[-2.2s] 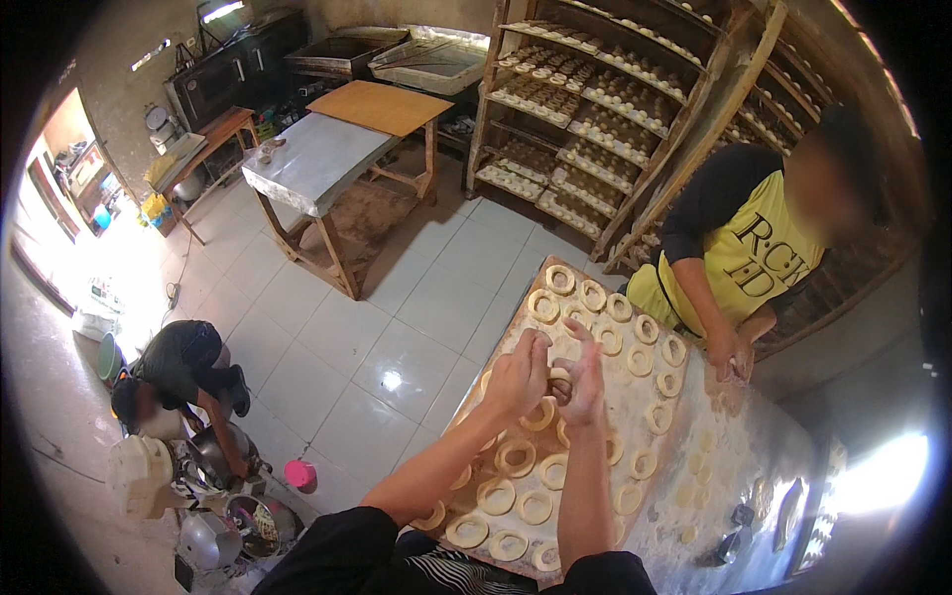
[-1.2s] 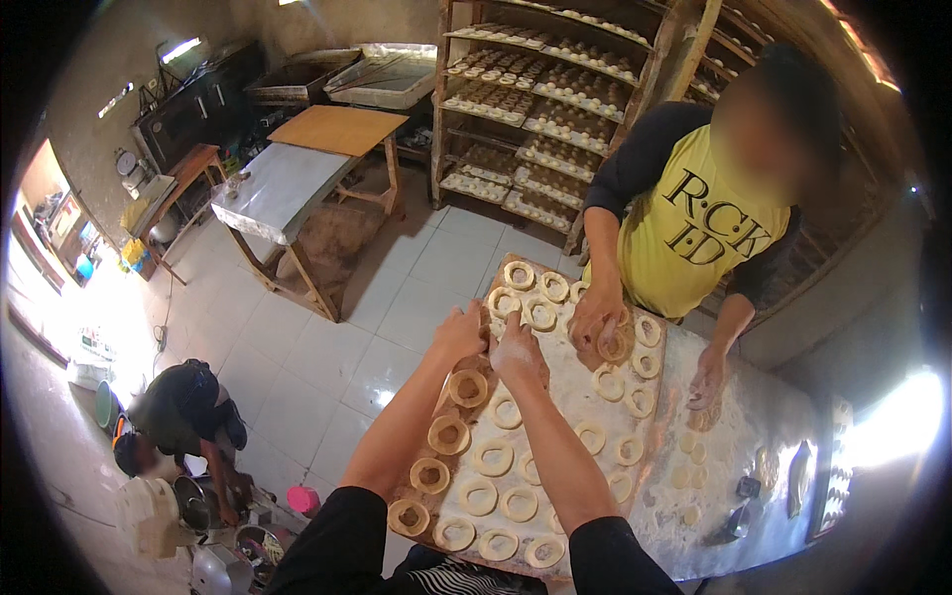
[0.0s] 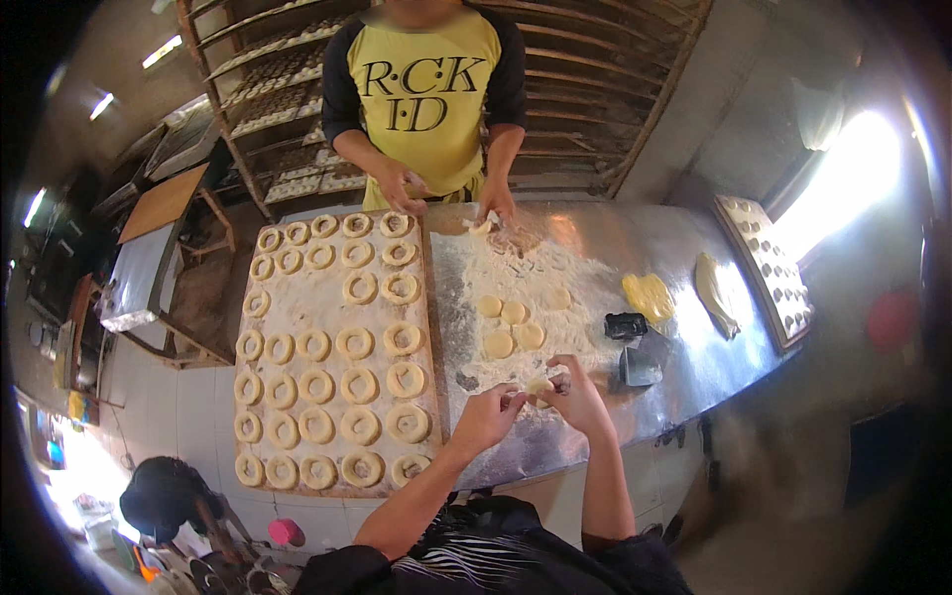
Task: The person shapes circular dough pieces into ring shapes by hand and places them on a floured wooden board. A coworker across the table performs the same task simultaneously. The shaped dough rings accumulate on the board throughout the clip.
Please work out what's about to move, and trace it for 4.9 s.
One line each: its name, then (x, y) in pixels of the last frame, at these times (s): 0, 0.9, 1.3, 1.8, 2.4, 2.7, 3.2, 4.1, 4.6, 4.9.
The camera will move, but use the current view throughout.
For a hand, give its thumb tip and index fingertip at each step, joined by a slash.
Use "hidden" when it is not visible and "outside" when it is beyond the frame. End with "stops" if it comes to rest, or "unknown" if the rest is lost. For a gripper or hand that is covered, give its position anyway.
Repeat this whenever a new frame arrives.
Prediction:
dough ring: (537, 387) (466, 385) (341, 355) (293, 320) (294, 264) (300, 290) (290, 297) stops
left hand: (521, 399)/(515, 390) (468, 392)/(453, 368) (341, 345)/(339, 333) (280, 299)/(291, 301) (288, 253)/(297, 257) (295, 290)/(286, 264) (288, 295)/(277, 259) (390, 380)/(396, 344) (391, 398)/(401, 368) (401, 422)/(409, 394)
right hand: (541, 395)/(551, 370) (518, 356)/(471, 346) (357, 343)/(351, 322) (302, 287)/(297, 277) (300, 247)/(318, 254) (310, 293)/(334, 258) (311, 298)/(325, 266) (422, 377)/(414, 355) (428, 403)/(422, 377) (433, 422)/(427, 399)

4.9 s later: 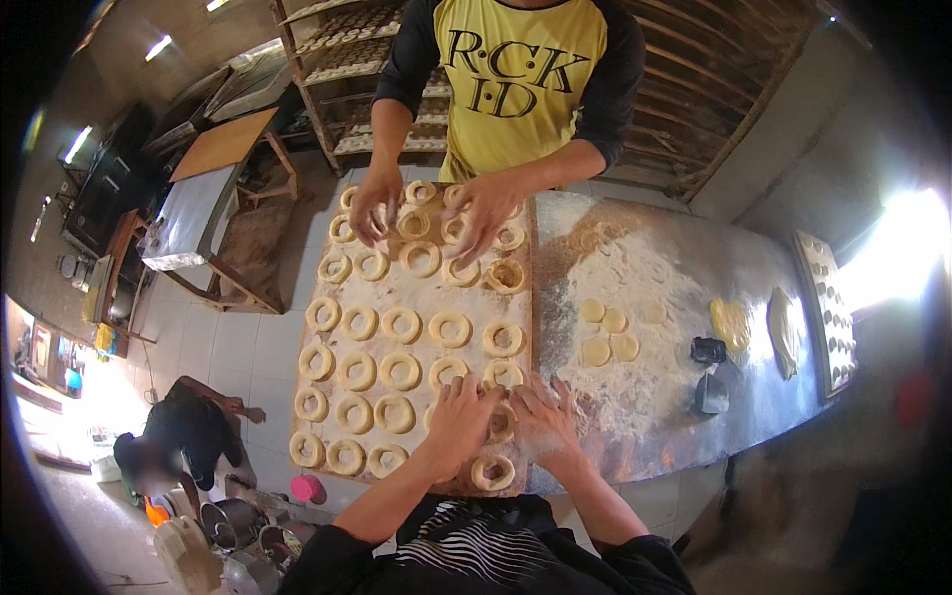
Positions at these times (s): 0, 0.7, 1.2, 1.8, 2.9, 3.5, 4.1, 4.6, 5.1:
left hand: (483, 417)/(498, 389) (482, 454)/(494, 430) (470, 497)/(486, 478) (476, 458)/(493, 433) (486, 380)/(502, 349) (431, 364)/(447, 336) (430, 399)/(446, 370) (427, 444)/(442, 421) (427, 485)/(435, 459)
right hand: (517, 421)/(515, 397) (511, 465)/(507, 444) (512, 507)/(503, 484) (514, 463)/(508, 436) (528, 386)/(520, 363) (475, 374)/(465, 349) (466, 404)/(460, 384) (468, 452)/(461, 432) (466, 489)/(455, 472)

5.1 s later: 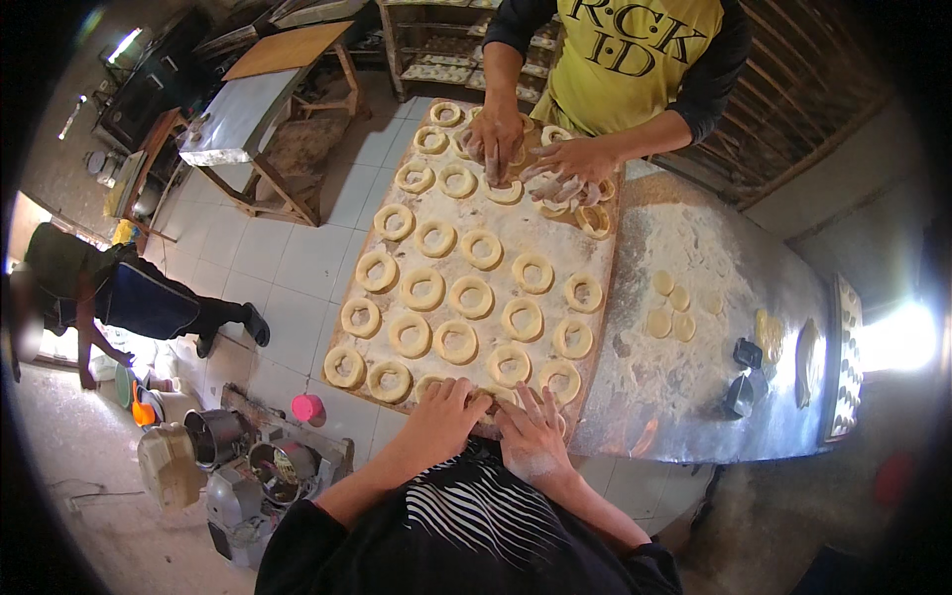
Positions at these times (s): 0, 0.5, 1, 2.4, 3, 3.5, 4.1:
left hand: (469, 425)/(486, 400) (432, 432)/(450, 399) (430, 382)/(447, 346) (459, 297)/(478, 268) (443, 317)/(468, 298) (412, 287)/(434, 251) (392, 347)/(408, 315)
right hand: (508, 436)/(501, 416) (482, 438)/(471, 413) (473, 380)/(468, 350) (506, 301)/(499, 273) (487, 317)/(482, 310) (464, 284)/(452, 257) (440, 350)/(430, 329)

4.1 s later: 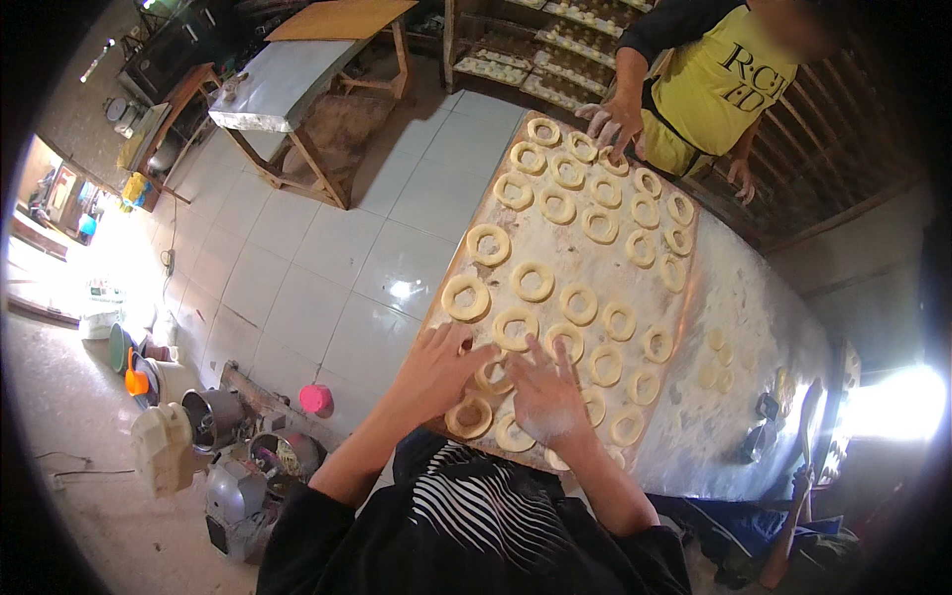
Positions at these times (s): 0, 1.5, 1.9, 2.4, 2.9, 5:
left hand: (469, 379)/(494, 349) (423, 377)/(446, 343) (435, 338)/(462, 305) (446, 289)/(477, 262) (433, 338)/(458, 322) (705, 409)/(715, 389)
right hand: (519, 386)/(511, 363) (469, 386)/(463, 354) (479, 351)/(476, 318) (485, 316)/(485, 278) (496, 363)/(483, 333) (735, 410)/(726, 382)

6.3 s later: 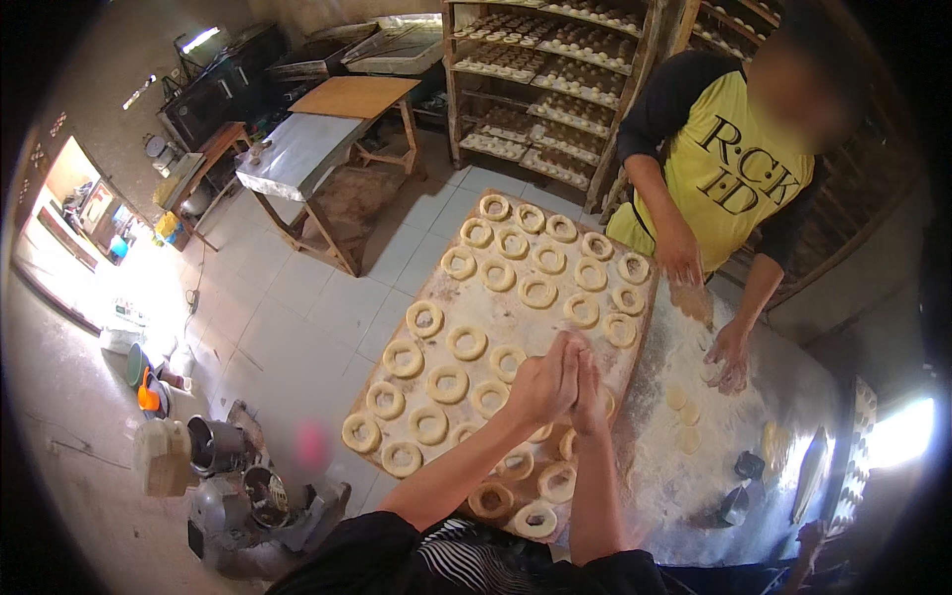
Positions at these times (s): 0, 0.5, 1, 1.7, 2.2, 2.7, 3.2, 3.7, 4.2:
dough ring: (576, 354) (528, 328) stops
dough ring: hidden hidden hidden (689, 463) (679, 461) (562, 406) (499, 312) (501, 282) (496, 318)
left hand: (573, 346)/(570, 343) (519, 294)/(508, 258) (517, 325)/(520, 276) (691, 471)/(682, 460) (671, 470)/(682, 440) (555, 393)/(549, 373) (499, 312)/(500, 312) (505, 276)/(504, 280) (493, 303)/(492, 260)
right hand: (594, 356)/(570, 333) (563, 313)/(604, 289) (589, 369)/(617, 349) (686, 474)/(700, 461) (709, 460)/(696, 432) (621, 376)/(572, 342) (524, 305)/(517, 294) (525, 281)/(522, 271) (512, 312)/(548, 278)

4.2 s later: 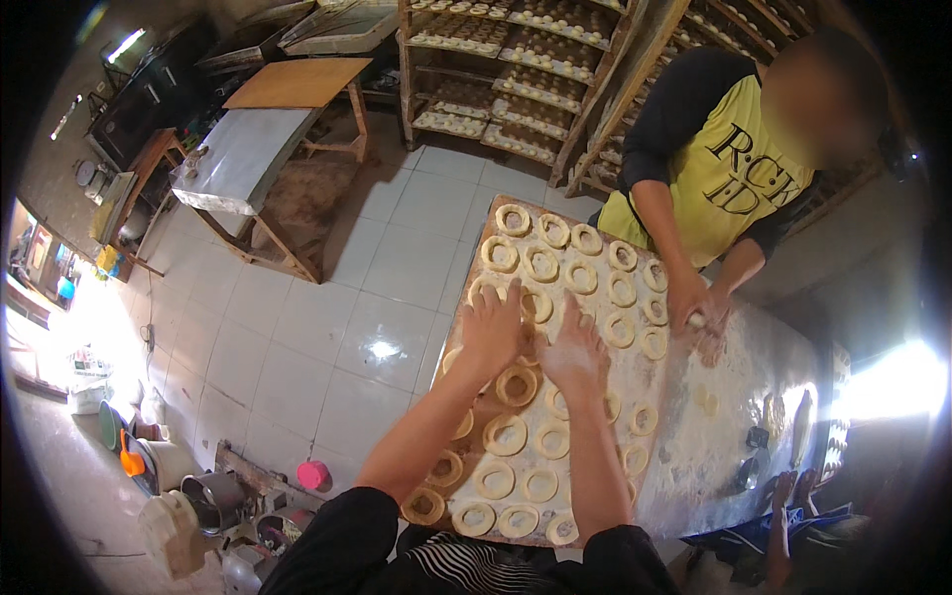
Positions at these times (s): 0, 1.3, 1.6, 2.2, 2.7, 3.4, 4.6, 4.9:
round dough piece: hidden hidden hidden hidden hidden hidden (716, 406) (718, 439)
left hand: (518, 327)/(512, 280) (447, 364)/(462, 343) (469, 304)/(484, 283) (423, 443)/(437, 427) (431, 421)/(448, 392) (417, 496)/(441, 471) (638, 491)/(646, 481) (699, 438)/(687, 427)
right hand: (543, 337)/(576, 295) (498, 378)/(489, 354) (503, 305)/(498, 291) (483, 455)/(462, 434) (484, 430)/(470, 398) (472, 504)/(454, 481) (709, 397)/(715, 392) (696, 434)/(704, 418)

